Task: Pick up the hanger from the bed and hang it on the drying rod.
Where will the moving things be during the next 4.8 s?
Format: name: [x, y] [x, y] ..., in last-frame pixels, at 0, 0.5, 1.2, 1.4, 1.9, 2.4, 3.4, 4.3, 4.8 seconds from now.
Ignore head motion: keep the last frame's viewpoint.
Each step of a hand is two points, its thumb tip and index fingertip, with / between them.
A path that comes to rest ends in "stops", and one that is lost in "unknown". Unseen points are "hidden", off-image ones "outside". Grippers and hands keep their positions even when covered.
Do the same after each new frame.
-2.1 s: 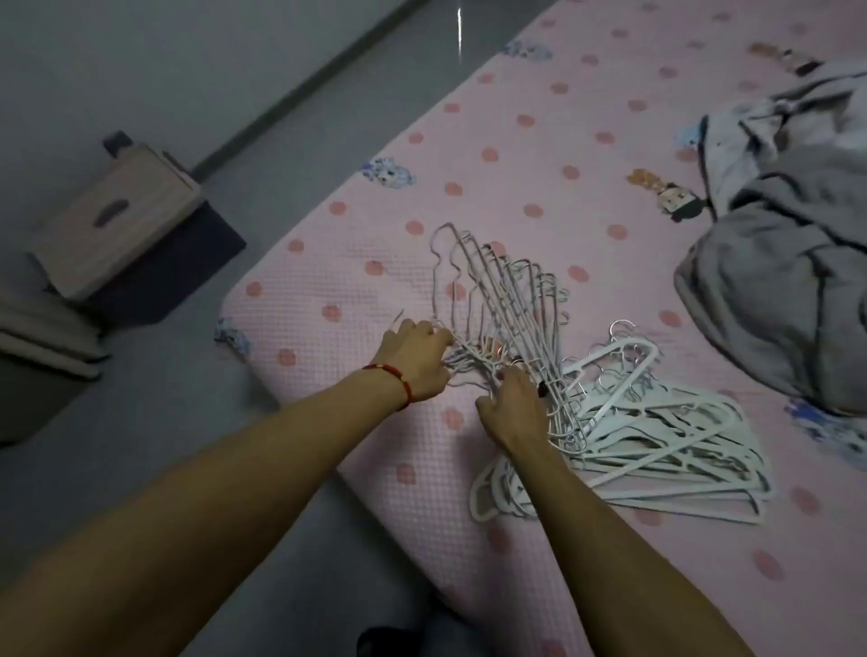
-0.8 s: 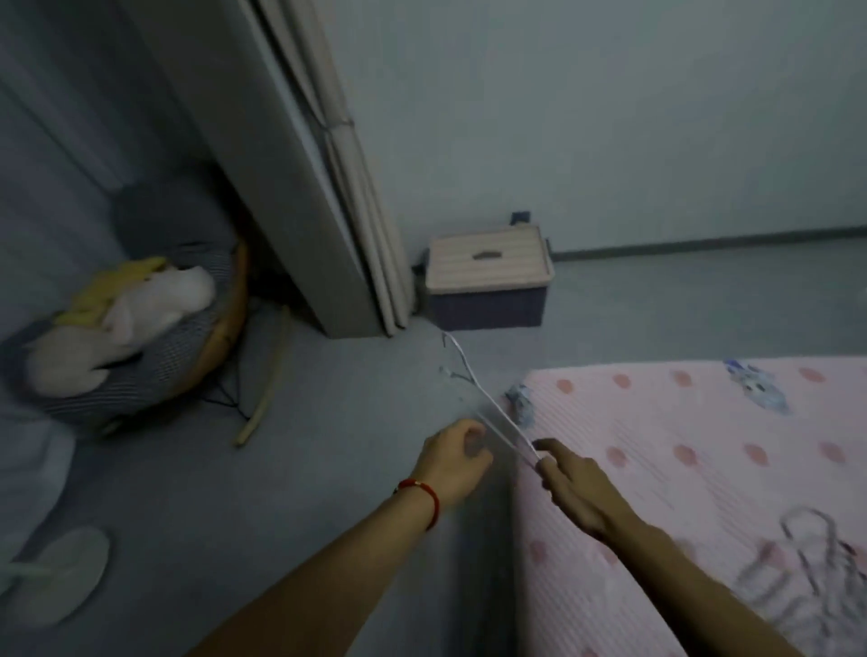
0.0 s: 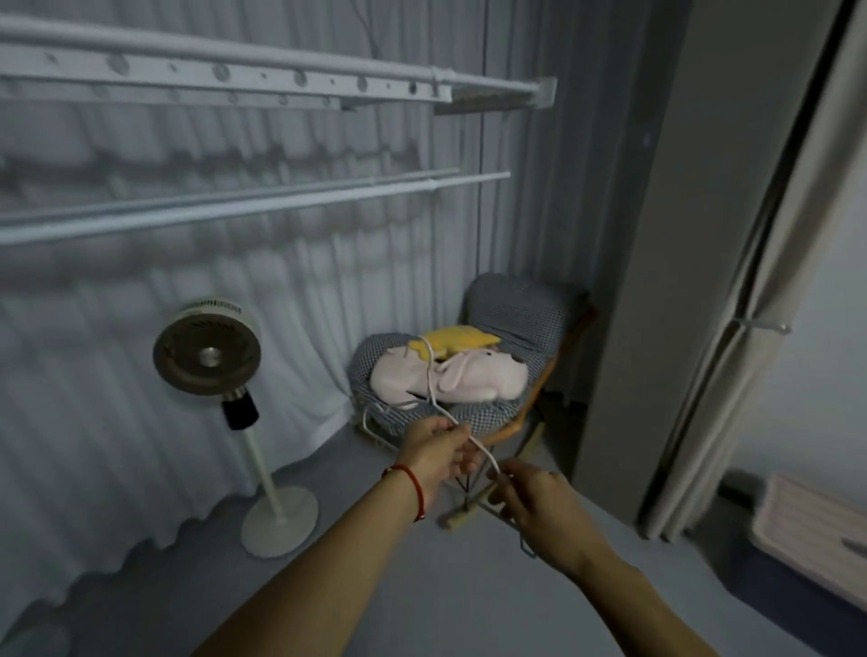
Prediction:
thin metal wire hanger: [454, 440] [462, 292] [441, 237] [439, 247] [442, 252] [430, 245] stops
left hand: [468, 428]/[469, 435] [423, 261]/[423, 253] [403, 196]/[403, 182] [401, 193]/[402, 183] [407, 208]/[404, 192] [462, 241]/[458, 228] [699, 482]/[707, 466] unknown
right hand: [498, 476]/[492, 485] [496, 284]/[496, 294] [468, 224]/[467, 232] [468, 237]/[467, 244] [471, 242]/[470, 245] [496, 247]/[495, 250] [707, 510]/[730, 509] unknown

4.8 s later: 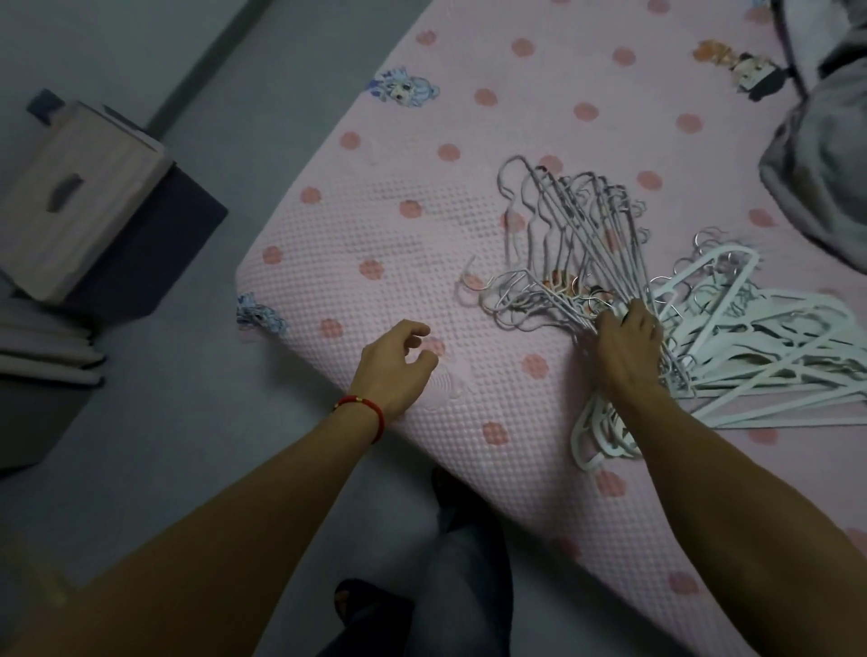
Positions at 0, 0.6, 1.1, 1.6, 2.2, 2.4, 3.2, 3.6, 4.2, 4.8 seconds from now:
thin metal wire hanger: [553, 278] [256, 301] outside hidden hidden hidden hidden hidden hidden hidden
left hand: [430, 351]/[431, 334] [235, 364]/[231, 356] outside unknown
right hand: [601, 343]/[614, 329] [327, 338]/[345, 354] outside unknown

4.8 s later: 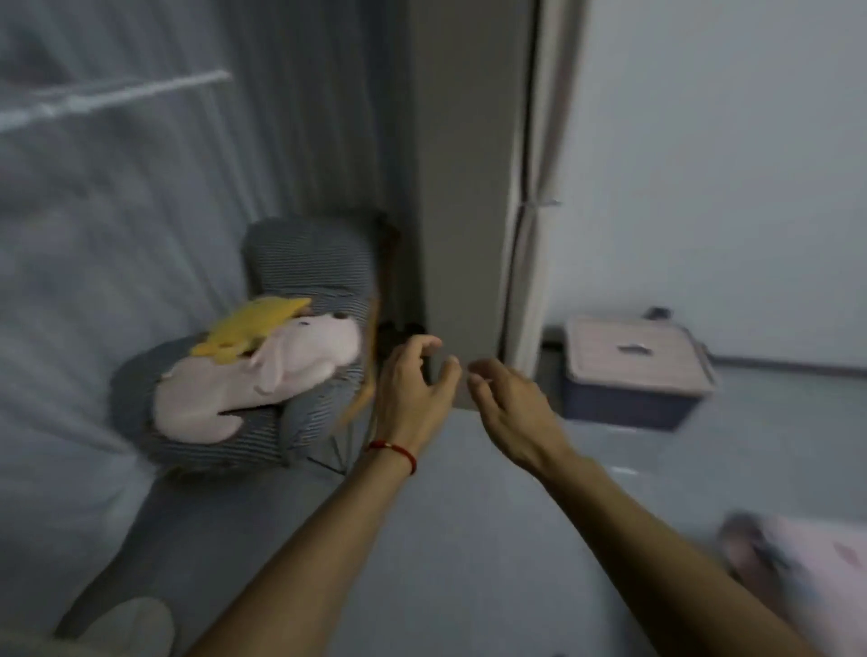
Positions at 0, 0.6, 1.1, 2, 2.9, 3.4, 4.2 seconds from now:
thin metal wire hanger: hidden hidden outside outside [507, 541] [175, 501] [92, 223]
left hand: [456, 361]/[445, 346] outside outside outside [584, 520]/[512, 524] [200, 453]/[217, 483] outside
right hand: [473, 375]/[468, 376] outside outside outside [640, 565]/[624, 574] [222, 518]/[199, 546] [159, 197]/[128, 209]

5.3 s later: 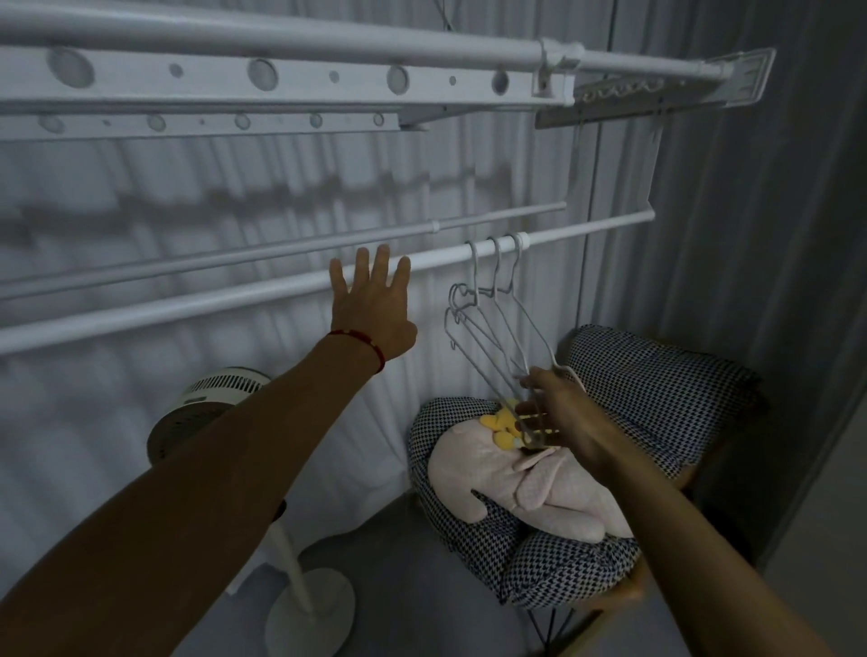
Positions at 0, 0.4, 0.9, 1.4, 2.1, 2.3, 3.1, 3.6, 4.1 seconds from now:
left hand: [403, 323]/[400, 256] [471, 415]/[461, 367] outside unknown
right hand: [529, 372]/[515, 392] [553, 425]/[533, 442] outside unknown

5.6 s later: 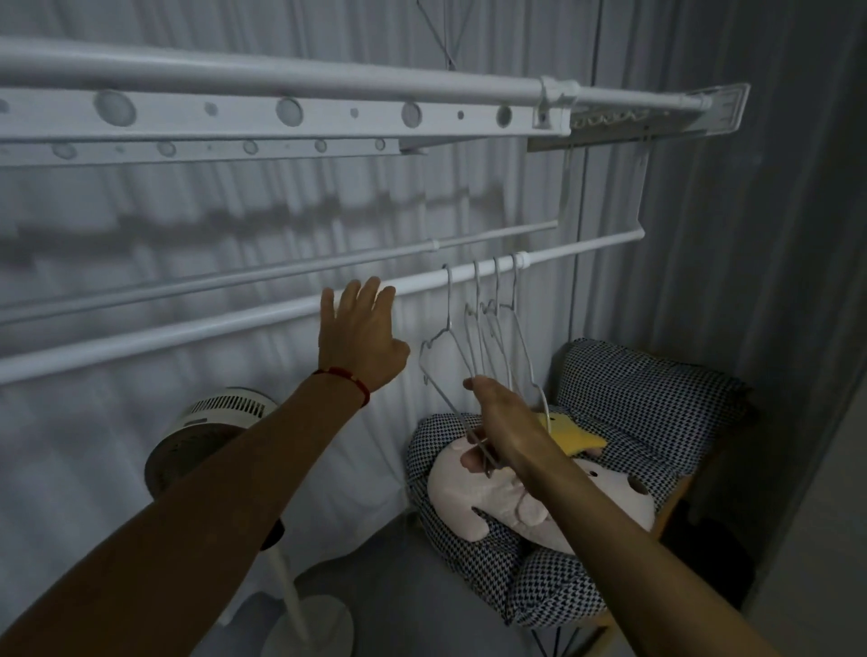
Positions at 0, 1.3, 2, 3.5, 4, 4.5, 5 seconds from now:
left hand: [395, 348]/[387, 297] [533, 493]/[547, 454] unknown
right hand: [483, 377]/[463, 394] [569, 533]/[556, 531] unknown

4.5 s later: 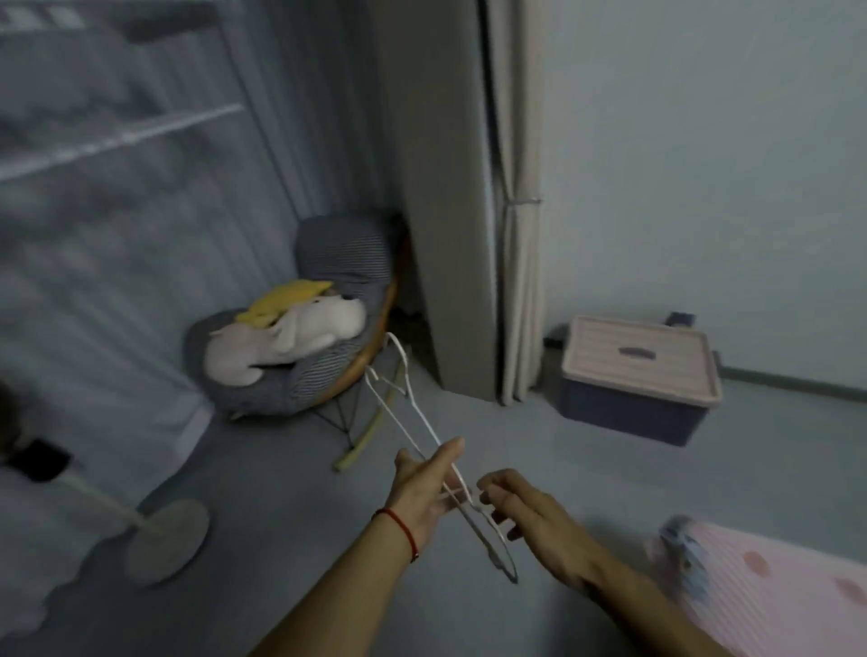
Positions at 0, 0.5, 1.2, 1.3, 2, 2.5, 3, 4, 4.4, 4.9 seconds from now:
thin metal wire hanger: [431, 450] [60, 368] [42, 208] [43, 205] [35, 215] [34, 218] [37, 223] [27, 221] hidden hidden
left hand: [468, 444]/[419, 446] [152, 358]/[158, 374] [14, 202]/outside [11, 198]/outside [10, 205]/outside [10, 209]/outside [9, 210]/outside [103, 260]/[108, 235] [319, 342]/[324, 322] [636, 595]/[656, 570]
right hand: [488, 484]/[479, 495] [139, 407]/[137, 407] [74, 229]/[86, 255] [65, 219]/[81, 242] [71, 235]/[81, 252] [83, 272]/[87, 268] [85, 278]/[103, 284] [172, 329]/[179, 337] [334, 368]/[339, 365] [664, 624]/[673, 625]

